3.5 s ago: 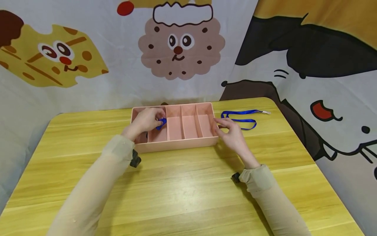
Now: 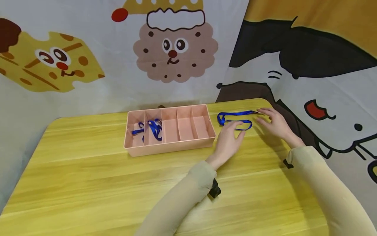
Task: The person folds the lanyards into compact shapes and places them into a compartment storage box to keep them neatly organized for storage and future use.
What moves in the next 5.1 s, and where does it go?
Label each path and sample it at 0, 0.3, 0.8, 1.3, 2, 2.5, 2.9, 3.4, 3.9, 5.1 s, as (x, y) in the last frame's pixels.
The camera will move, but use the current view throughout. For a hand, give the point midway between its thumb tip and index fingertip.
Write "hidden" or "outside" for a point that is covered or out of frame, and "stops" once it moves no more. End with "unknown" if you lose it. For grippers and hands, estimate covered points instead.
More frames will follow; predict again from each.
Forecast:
blue lanyard: (237, 119) (237, 119) (238, 121) (241, 127) (238, 149) (208, 164) (183, 170) (171, 169) (173, 168) (164, 155)
left hand: (245, 126) (232, 119) (228, 122) (234, 131) (228, 153) (190, 162) (164, 163) (152, 161) (164, 158) (152, 159)
right hand: (259, 115) (258, 114) (256, 116) (259, 125) (254, 146) (228, 161) (207, 169) (196, 169) (197, 168) (212, 151)

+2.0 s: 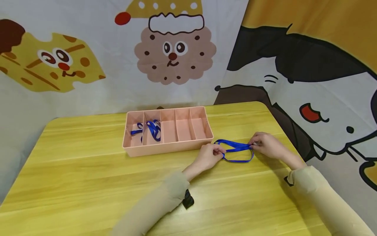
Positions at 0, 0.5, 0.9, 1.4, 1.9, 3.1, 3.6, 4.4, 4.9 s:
blue lanyard: (235, 149) (206, 164) (181, 170) (170, 169) (172, 168) (163, 154) (166, 153) (169, 146) (170, 146)
left hand: (225, 154) (189, 163) (162, 163) (151, 161) (162, 159) (151, 158) (149, 158) (147, 155) (147, 160)
right hand: (251, 147) (226, 161) (205, 170) (194, 169) (196, 169) (210, 151) (214, 145) (218, 137) (219, 135)

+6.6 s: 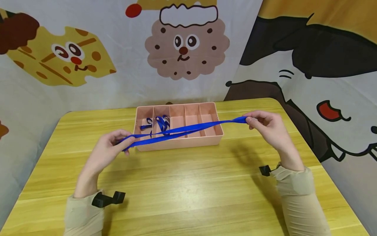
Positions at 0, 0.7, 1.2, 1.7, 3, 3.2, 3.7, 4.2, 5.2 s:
blue lanyard: (180, 131) (180, 126) (179, 123) (183, 130) (169, 127) (167, 126) (169, 127) (167, 123) (145, 138)
left hand: (135, 140) (115, 138) (113, 128) (119, 142) (97, 125) (92, 130) (101, 122) (93, 117) (76, 121)
right hand: (247, 119) (251, 117) (250, 117) (252, 116) (244, 125) (245, 123) (246, 121) (245, 121) (223, 154)

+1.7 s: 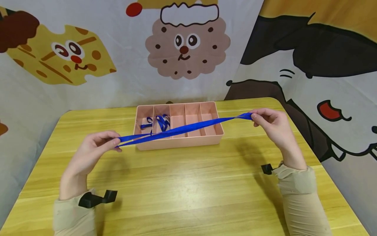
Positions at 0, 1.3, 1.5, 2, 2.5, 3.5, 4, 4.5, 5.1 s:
blue lanyard: (184, 129) (169, 127) (168, 125) (170, 126) (167, 123) (145, 137) (156, 129) (166, 132) (187, 151)
left hand: (120, 141) (97, 125) (92, 129) (102, 121) (93, 117) (77, 120) (80, 125) (100, 129) (153, 169)
right hand: (252, 116) (245, 124) (246, 123) (246, 121) (246, 121) (224, 153) (235, 136) (240, 127) (224, 125)

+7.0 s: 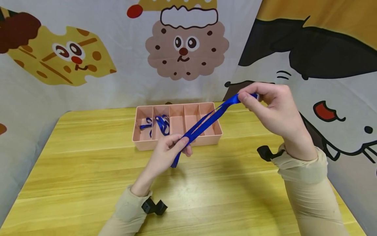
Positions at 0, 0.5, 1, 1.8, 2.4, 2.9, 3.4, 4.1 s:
blue lanyard: (196, 130) (196, 129) (196, 128) (191, 120) (174, 119) (178, 131) (182, 137) (182, 137)
left hand: (191, 142) (192, 140) (191, 141) (183, 127) (164, 112) (173, 108) (179, 112) (186, 115)
right hand: (241, 99) (244, 98) (245, 98) (241, 105) (215, 151) (196, 164) (189, 159) (190, 151)

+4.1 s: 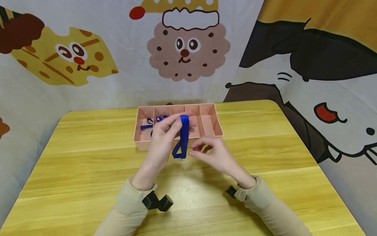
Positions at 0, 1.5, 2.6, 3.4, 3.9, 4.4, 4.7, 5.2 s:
blue lanyard: (183, 137) (185, 140) (201, 133) (198, 132) (198, 130) (201, 132) (201, 134) (204, 137)
left hand: (187, 116) (189, 122) (201, 143) (200, 139) (199, 141) (203, 144) (203, 146) (206, 146)
right hand: (191, 152) (188, 143) (202, 132) (198, 129) (199, 127) (203, 123) (206, 121) (214, 118)

